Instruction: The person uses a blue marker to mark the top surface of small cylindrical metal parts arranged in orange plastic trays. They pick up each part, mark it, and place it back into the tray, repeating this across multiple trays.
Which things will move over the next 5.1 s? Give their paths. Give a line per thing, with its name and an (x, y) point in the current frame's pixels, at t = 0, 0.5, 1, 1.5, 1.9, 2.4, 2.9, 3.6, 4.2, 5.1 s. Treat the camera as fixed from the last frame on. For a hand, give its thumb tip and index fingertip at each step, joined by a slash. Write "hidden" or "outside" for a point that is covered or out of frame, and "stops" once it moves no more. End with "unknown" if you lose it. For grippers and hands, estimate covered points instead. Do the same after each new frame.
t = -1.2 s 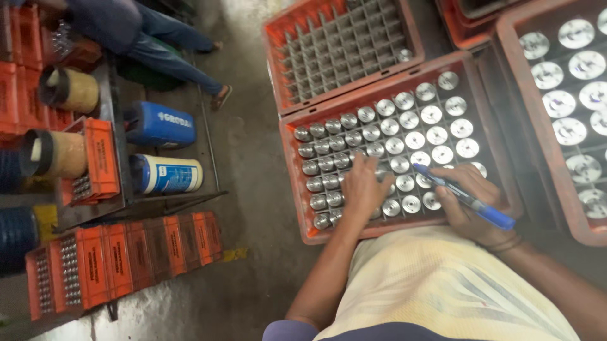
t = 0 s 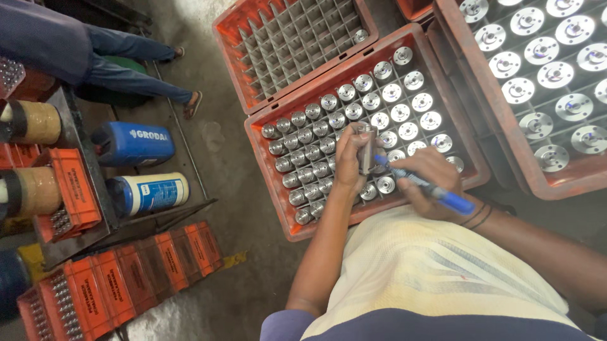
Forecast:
blue marker: (424, 185) (454, 176) (461, 173) (445, 172) (454, 180) (463, 166) (458, 170) (440, 170) (448, 170) (432, 173)
small steel cylinder: (388, 139) (388, 139) (362, 132) (382, 137) (382, 130) (388, 138) stops
small steel cylinder: (380, 121) (380, 121) (380, 121) (380, 121) (380, 121) (380, 121) (354, 108) (382, 133) (383, 121) hidden
small steel cylinder: (371, 101) (371, 101) (371, 101) (371, 101) (371, 101) (371, 101) (371, 101) (371, 101) (371, 101) (375, 135)
left hand: (365, 133)/(368, 126) (387, 150)/(375, 137) (372, 130)/(365, 114) (374, 116)/(393, 121) (392, 127)/(387, 127) (397, 124)/(376, 119) (346, 105)/(354, 91) (382, 119)/(382, 113) (382, 116)/(361, 104) (365, 115)/(380, 114)
right hand: (399, 178)/(395, 165) (428, 167)/(423, 151) (430, 160)/(426, 145) (415, 164)/(412, 151) (426, 169)/(421, 155) (434, 157)/(432, 142) (432, 160)/(426, 146) (415, 162)/(410, 148) (424, 160)/(420, 147) (408, 166)/(404, 151)

